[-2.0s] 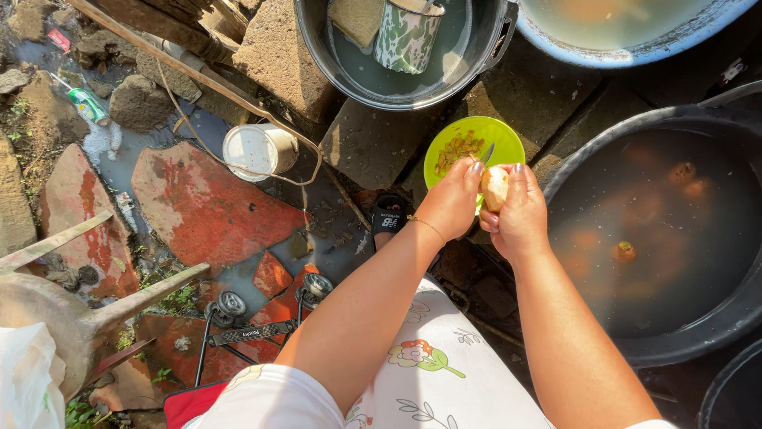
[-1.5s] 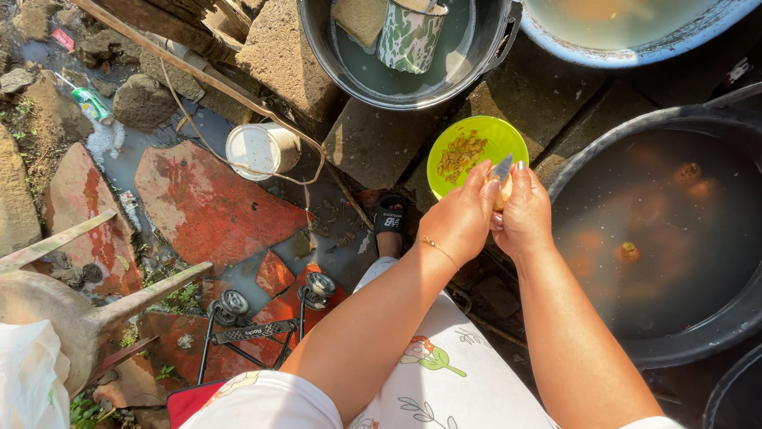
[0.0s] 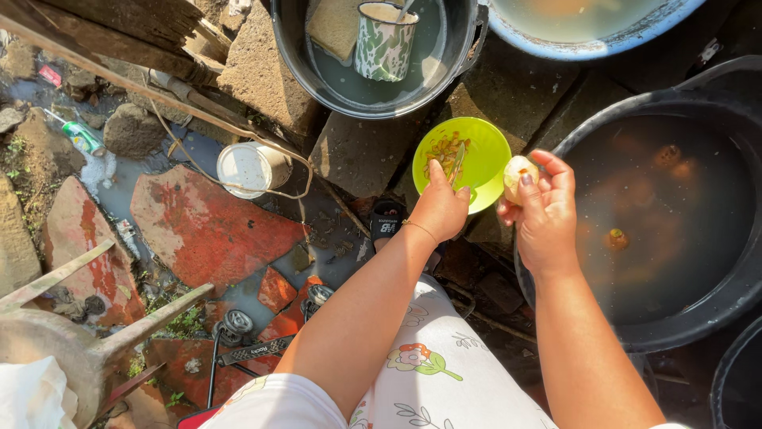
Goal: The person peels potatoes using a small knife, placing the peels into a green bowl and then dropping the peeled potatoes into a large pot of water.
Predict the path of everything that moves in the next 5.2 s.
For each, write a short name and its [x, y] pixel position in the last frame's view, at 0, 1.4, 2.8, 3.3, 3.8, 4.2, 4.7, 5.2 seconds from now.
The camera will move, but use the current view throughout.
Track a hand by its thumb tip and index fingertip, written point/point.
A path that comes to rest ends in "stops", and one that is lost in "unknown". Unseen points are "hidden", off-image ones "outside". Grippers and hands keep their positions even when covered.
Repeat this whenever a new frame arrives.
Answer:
small knife with grey handle: [457, 162] [346, 195] [290, 208] [348, 181] [443, 180] [499, 186] [506, 179] [502, 169]
pale peeled potato: [519, 178] [491, 167] [727, 326] [727, 326] [727, 326] [727, 326] hidden hidden
orange-brown skinned potato: [616, 240] [616, 240] [616, 240] [481, 185] [500, 173] [487, 171] [497, 170] [509, 177]
left hand: [465, 190]/[429, 161] [356, 206]/[356, 203] [307, 217]/[308, 213] [350, 193]/[362, 198] [439, 191]/[425, 171] [488, 206]/[465, 168] [498, 197]/[478, 170] [498, 168]/[487, 186]
right hand: [525, 175]/[533, 156] [470, 179]/[485, 149] [479, 174]/[479, 155] [492, 173]/[488, 168] [520, 138]/[500, 158] [510, 144]/[505, 152] [523, 155]/[521, 160] [512, 165]/[514, 172]

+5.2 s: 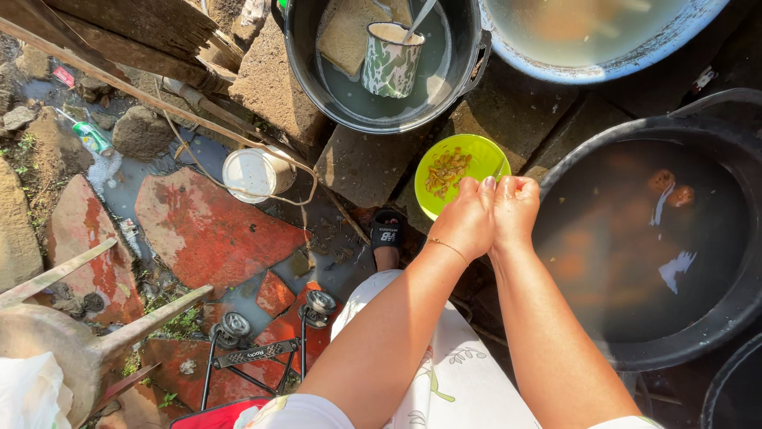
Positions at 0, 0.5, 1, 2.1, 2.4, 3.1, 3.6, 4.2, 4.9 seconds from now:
small knife with grey handle: [494, 179] [466, 164] [503, 189] [490, 196] [493, 188] [490, 202] [496, 186] [469, 167] [490, 210]
orange-brown skinned potato: [501, 187] [503, 183] [501, 175] [487, 187] [483, 193] [484, 187] [484, 188] [499, 193] [508, 187]
left hand: [490, 178]/[480, 195] [459, 174]/[440, 157] [495, 206]/[487, 173] [481, 214]/[471, 183] [484, 202]/[474, 194] [480, 217]/[461, 183] [488, 197]/[474, 181] [459, 173]/[444, 170] [479, 225]/[488, 196]
right hand: [505, 175]/[507, 182] [515, 164]/[511, 168] [527, 154]/[519, 165] [509, 172]/[504, 184] [503, 178]/[497, 191] [508, 172]/[495, 175] [510, 175]/[495, 183] [514, 171]/[499, 181] [542, 143]/[509, 169]

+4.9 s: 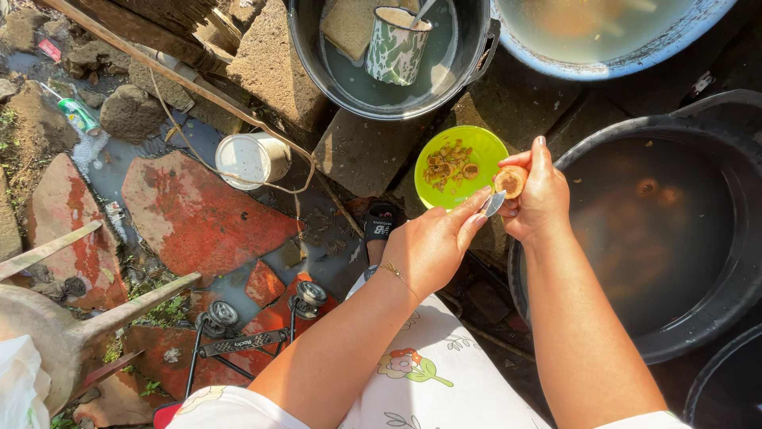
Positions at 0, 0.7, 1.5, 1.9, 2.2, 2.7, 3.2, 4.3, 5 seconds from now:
small knife with grey handle: [492, 205] [450, 201] [476, 192] [444, 126] [474, 51] [508, 166] [486, 174] [515, 215] [491, 192]
orange-brown skinned potato: [510, 182] [503, 194] [499, 177] [468, 242] [487, 218] [507, 193] [533, 188] [535, 196] [508, 203]
left hand: [481, 220]/[490, 191] [470, 218]/[491, 187] [465, 200]/[485, 168] [467, 144]/[488, 103] [466, 81]/[449, 43] [512, 216]/[498, 195] [500, 204]/[489, 190] [496, 228]/[513, 188] [474, 209]/[485, 171]
right hand: [543, 139]/[510, 165] [487, 151]/[492, 186] [506, 143]/[499, 162] [449, 214]/[466, 231] [509, 204]/[484, 222] [551, 181]/[517, 191] [580, 177]/[540, 182] [558, 156]/[541, 178] [517, 170]/[505, 190]

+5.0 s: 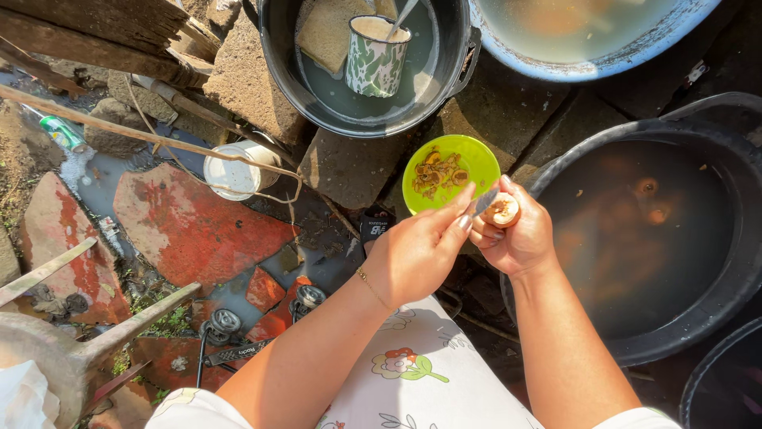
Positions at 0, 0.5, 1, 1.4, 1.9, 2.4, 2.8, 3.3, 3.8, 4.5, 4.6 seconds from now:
small knife with grey handle: [481, 204] [467, 231] [466, 195] [484, 207] [484, 206] [477, 211] [456, 201] [468, 209] [463, 217] [461, 213] [467, 220]
orange-brown skinned potato: [500, 210] [499, 220] [487, 193] [491, 184] [493, 182] [481, 190] [474, 199] [488, 191] [484, 195] [493, 198] [495, 202]
left hand: [464, 222]/[473, 182] [458, 241]/[477, 204] [459, 206]/[462, 177] [479, 222]/[489, 196] [480, 221]/[481, 193] [475, 218]/[473, 188] [454, 207]/[460, 188] [455, 225]/[462, 206] [454, 225]/[462, 203] [448, 229]/[460, 200] [453, 232]/[467, 206]
right hand: [507, 175]/[496, 197] [492, 190]/[488, 204] [503, 169]/[487, 180] [509, 179]/[500, 168] [514, 179]/[500, 167] [507, 186]/[490, 179] [489, 193]/[474, 189] [519, 171]/[499, 179] [504, 163]/[489, 181] [509, 163]/[496, 185] [508, 164]/[498, 187]

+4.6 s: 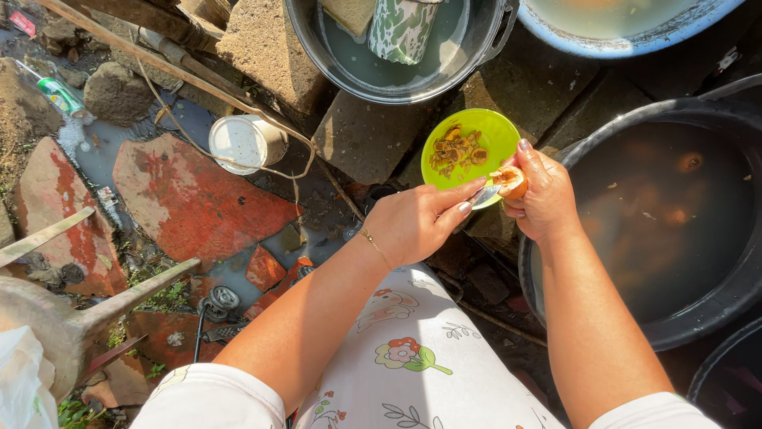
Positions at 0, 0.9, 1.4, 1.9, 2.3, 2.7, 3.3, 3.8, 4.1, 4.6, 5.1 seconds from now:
small knife with grey handle: [481, 197] [478, 206] [469, 185] [467, 208] [480, 178] [484, 198] [486, 200] [481, 176] [481, 187] [463, 187] [474, 203]
orange-brown skinned potato: [510, 182] [503, 192] [489, 199] [489, 201] [493, 185] [492, 184] [496, 182] [499, 170] [501, 172] [504, 180] [499, 197]
left hand: [466, 208]/[482, 182] [465, 214]/[482, 194] [464, 202]/[477, 169] [458, 216]/[471, 193] [471, 193]/[474, 171] [477, 213]/[478, 194] [482, 209]/[485, 191] [477, 201]/[475, 167] [473, 203]/[478, 174] [460, 203]/[490, 172] [468, 212]/[487, 190]
right hand: [526, 143]/[513, 167] [505, 155]/[506, 179] [486, 171]/[482, 189] [495, 171]/[489, 191] [507, 163]/[484, 181] [515, 172]/[497, 170] [518, 166]/[504, 165] [522, 166]/[506, 162] [529, 159]/[511, 160] [519, 159]/[505, 166] [504, 146]/[498, 189]

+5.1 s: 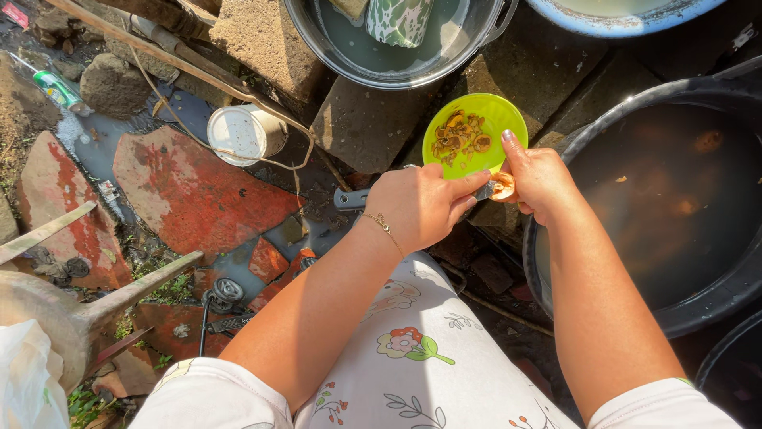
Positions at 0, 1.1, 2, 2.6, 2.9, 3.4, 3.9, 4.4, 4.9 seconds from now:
small knife with grey handle: [476, 191] [497, 167] [508, 144] [511, 165] [495, 142] [513, 156] [498, 123] [523, 167] [505, 140]
orange-brown skinned potato: [501, 186] [501, 188] [515, 159] [506, 150] [506, 162] [511, 145] [504, 153] [514, 150] [512, 169]
left hand: [471, 200]/[489, 177] [496, 186]/[481, 174] [502, 165]/[487, 136] [506, 187]/[494, 147] [487, 151]/[482, 127] [506, 176]/[495, 138] [535, 169]/[489, 125] [511, 188]/[497, 143] [502, 159]/[493, 128]
right hand: [506, 133]/[501, 177] [503, 160]/[505, 182] [527, 144]/[505, 142] [528, 131]/[496, 137] [524, 136]/[493, 145] [526, 134]/[496, 126] [531, 128]/[490, 121] [543, 127]/[509, 135] [530, 143]/[511, 148]

